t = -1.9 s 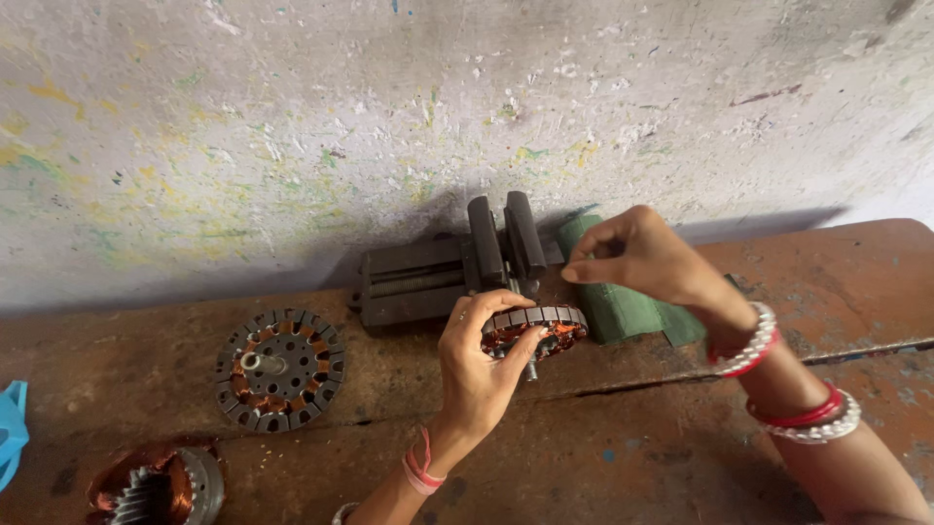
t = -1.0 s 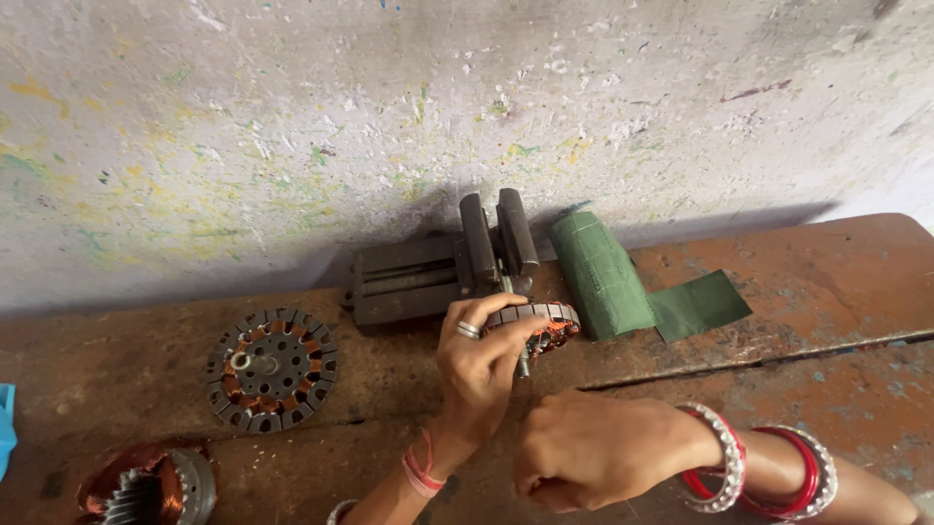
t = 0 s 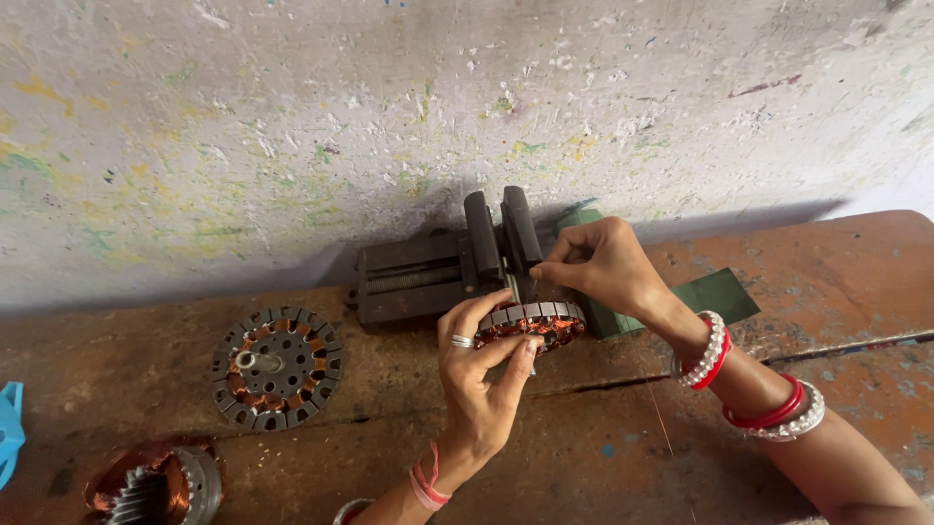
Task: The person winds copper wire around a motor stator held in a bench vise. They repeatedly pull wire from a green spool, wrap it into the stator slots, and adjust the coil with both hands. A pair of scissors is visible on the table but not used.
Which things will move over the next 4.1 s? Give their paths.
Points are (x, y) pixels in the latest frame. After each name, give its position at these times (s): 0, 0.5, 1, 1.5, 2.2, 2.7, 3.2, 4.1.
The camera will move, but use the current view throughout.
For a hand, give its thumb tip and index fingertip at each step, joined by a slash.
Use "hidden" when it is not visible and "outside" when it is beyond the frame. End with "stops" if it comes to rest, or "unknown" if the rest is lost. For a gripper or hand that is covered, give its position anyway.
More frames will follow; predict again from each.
black plastic bag: hidden hidden hidden hidden hidden hidden (624, 240) (643, 243)
thin copper wire: (534, 280) (523, 278) (517, 286) (530, 298) (543, 278) (580, 331) (547, 369) (550, 370)
left hand: (532, 347)/(535, 339) (533, 347)/(536, 339) (529, 351)/(535, 342) (531, 349)/(530, 337) (547, 328)/(521, 297) (541, 329)/(529, 300) (539, 330)/(529, 302) (525, 329)/(519, 297)
right hand: (539, 270)/(551, 276) (529, 272)/(558, 286) (525, 277)/(554, 280) (533, 294)/(566, 286) (554, 272)/(572, 270) (606, 332)/(587, 329) (573, 387)/(582, 385) (669, 212)/(647, 167)

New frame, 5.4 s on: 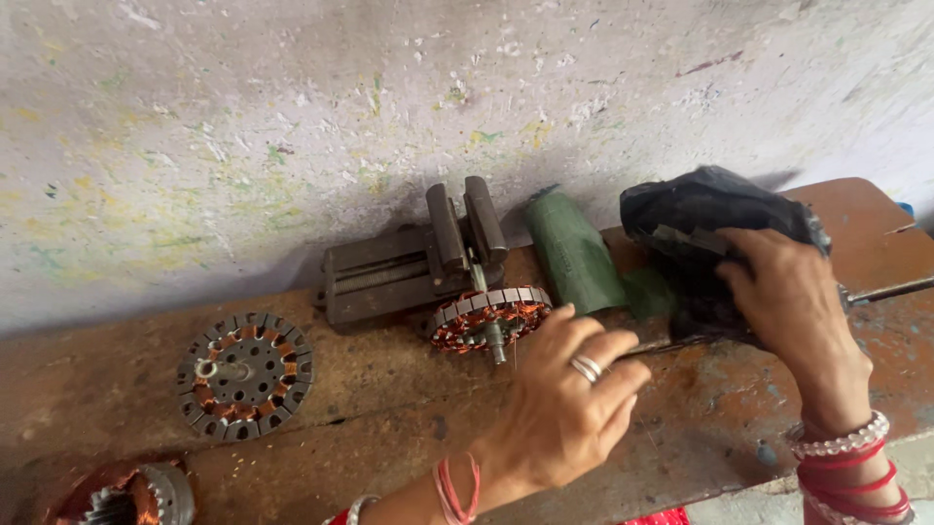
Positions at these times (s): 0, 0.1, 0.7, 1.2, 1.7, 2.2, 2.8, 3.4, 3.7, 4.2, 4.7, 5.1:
black plastic bag: (718, 245) (735, 269) (751, 253) (760, 278) stops
thin copper wire: (515, 354) (515, 354) (528, 352) (540, 350) (513, 374) (521, 388) (493, 243) (486, 273) (473, 274) (501, 284) (501, 274) (503, 255)
left hand: (635, 392)/(638, 372) (627, 416)/(628, 394) (569, 387)/(573, 369) (517, 332)/(510, 284) (504, 316)/(494, 292) (496, 349)/(508, 335) (496, 354)/(503, 323) (496, 337)/(493, 335) (498, 336)/(496, 333) (497, 336)/(495, 324) (490, 318)/(456, 276) (502, 316)/(476, 280)
right hand: (714, 269)/(717, 235) (691, 320)/(690, 266) (762, 222)/(741, 190) (547, 346)/(553, 326) (547, 392)/(520, 380) (565, 431)/(539, 393) (510, 220)/(509, 211) (495, 266)/(497, 259) (481, 268)/(486, 264) (512, 282)/(518, 276) (513, 279)/(520, 273) (513, 258)/(517, 254)

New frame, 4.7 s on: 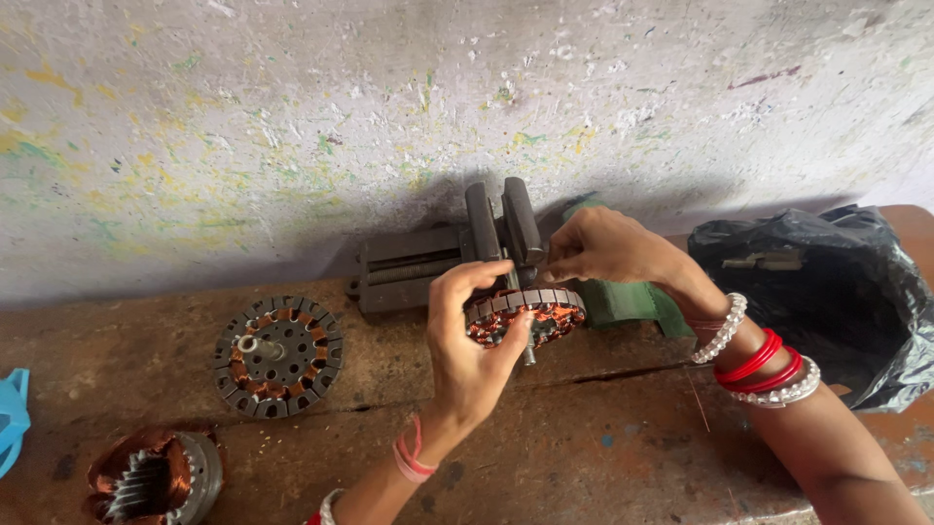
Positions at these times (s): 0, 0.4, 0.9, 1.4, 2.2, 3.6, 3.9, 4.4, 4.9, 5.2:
thin copper wire: (540, 273) (544, 254) (558, 253) (535, 266) (559, 282) (544, 376) (540, 378) (536, 388) (531, 276) (517, 275)
left hand: (530, 315)/(499, 271) (541, 314)/(518, 276) (539, 316)/(525, 291) (535, 314)/(524, 292) (536, 312)/(524, 295) (533, 317)/(525, 290) (532, 313)/(523, 289) (522, 314)/(530, 298) (518, 358)/(528, 338) (520, 365)/(527, 325)
right hand: (550, 279)/(558, 274) (552, 259)/(556, 254) (571, 253)/(568, 252) (562, 277)/(542, 272) (577, 289)/(554, 275) (586, 463)/(602, 438) (577, 494)/(619, 460) (572, 502)/(607, 475) (543, 279)/(535, 267) (525, 269)/(522, 262)

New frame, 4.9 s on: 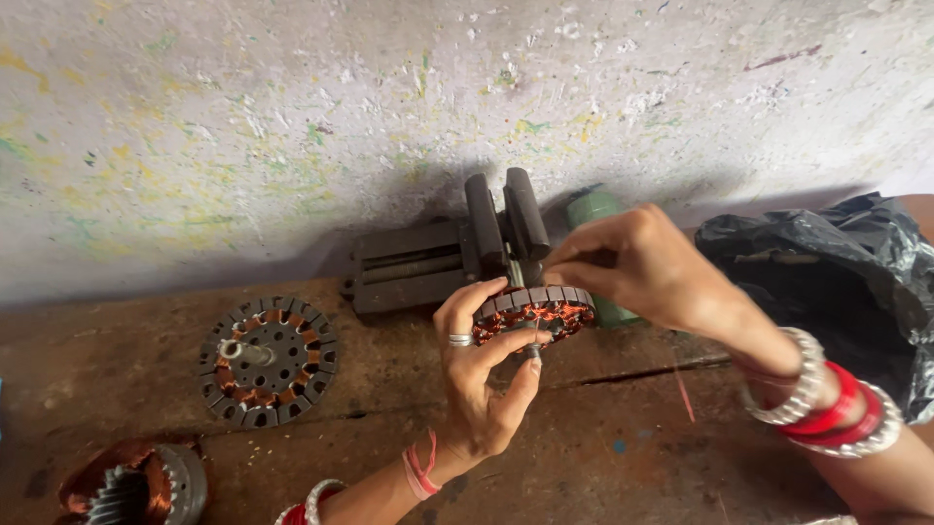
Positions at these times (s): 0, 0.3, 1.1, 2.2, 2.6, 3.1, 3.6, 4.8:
thin copper wire: (544, 277) (527, 276) (532, 282) (542, 282) (539, 282) (559, 265) (556, 267) (524, 389)
left hand: (532, 368)/(542, 345) (534, 375)/(541, 331) (546, 359)/(540, 311) (521, 344)/(545, 316) (516, 351)/(499, 293) (506, 355)/(500, 262) (514, 349)/(525, 276) (505, 344)/(522, 291)
right hand: (558, 280)/(548, 267) (536, 269)/(533, 262) (539, 278)/(542, 277) (543, 285)/(546, 283) (544, 284)/(545, 283) (569, 263)/(570, 260) (564, 270)/(566, 267) (598, 431)/(553, 406)

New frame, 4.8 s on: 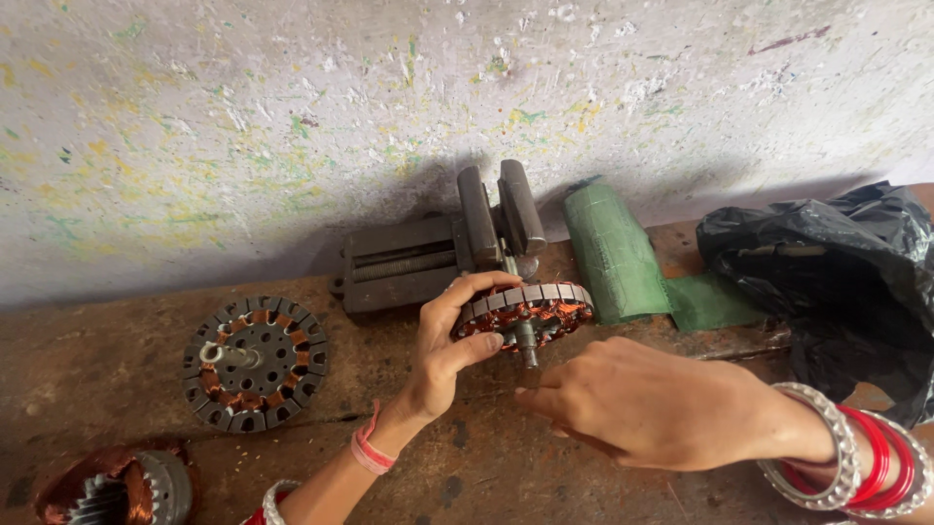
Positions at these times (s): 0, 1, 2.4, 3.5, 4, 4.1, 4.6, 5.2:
thin copper wire: (518, 389) (559, 265) (540, 270) (555, 250) (573, 304) (573, 332) (533, 394) (555, 416)
left hand: (498, 344)/(515, 289) (528, 355)/(529, 331) (528, 349)/(542, 308) (507, 356)/(513, 254) (503, 354)/(514, 266) (503, 354)/(514, 268) (482, 349)/(520, 288) (511, 364)/(543, 335)
right hand: (595, 433)/(548, 407) (574, 257)/(571, 252) (543, 271)/(544, 269) (573, 254)/(571, 253) (592, 321)/(576, 309) (591, 350)/(577, 346) (557, 409)/(541, 404) (573, 432)/(583, 420)

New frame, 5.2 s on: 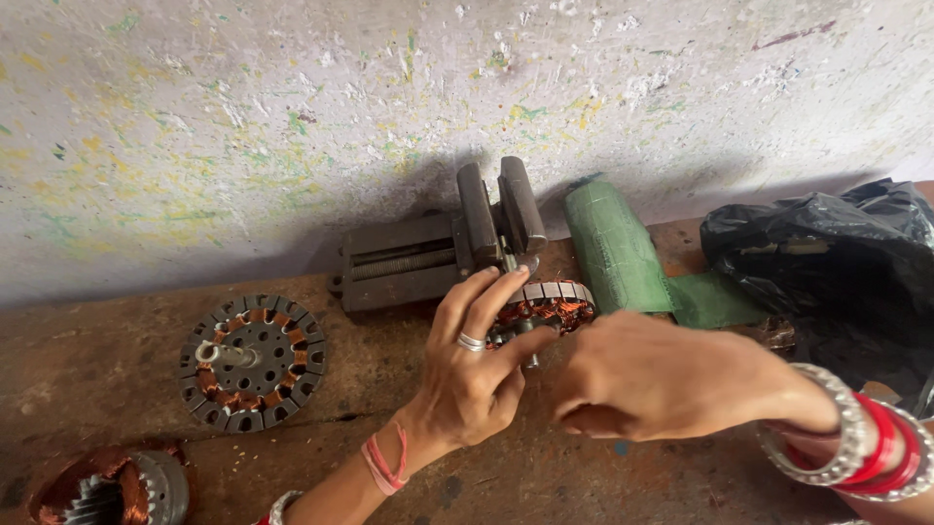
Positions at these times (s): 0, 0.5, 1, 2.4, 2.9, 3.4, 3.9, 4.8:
thin copper wire: (555, 416) (527, 271) (526, 272) (567, 274) (555, 362) (528, 387) (545, 256) (522, 273)
left hand: (510, 363)/(543, 333) (515, 374)/(538, 325) (514, 379)/(535, 323) (507, 356)/(513, 261) (502, 360)/(517, 274) (500, 363)/(513, 280) (507, 376)/(534, 322) (515, 357)/(538, 317)
right hand: (573, 432)/(583, 420) (543, 267)/(538, 256) (537, 265)/(535, 263) (577, 271)/(572, 275) (586, 379)/(546, 364) (572, 415)/(527, 396) (580, 252)/(570, 249) (530, 268)/(534, 265)

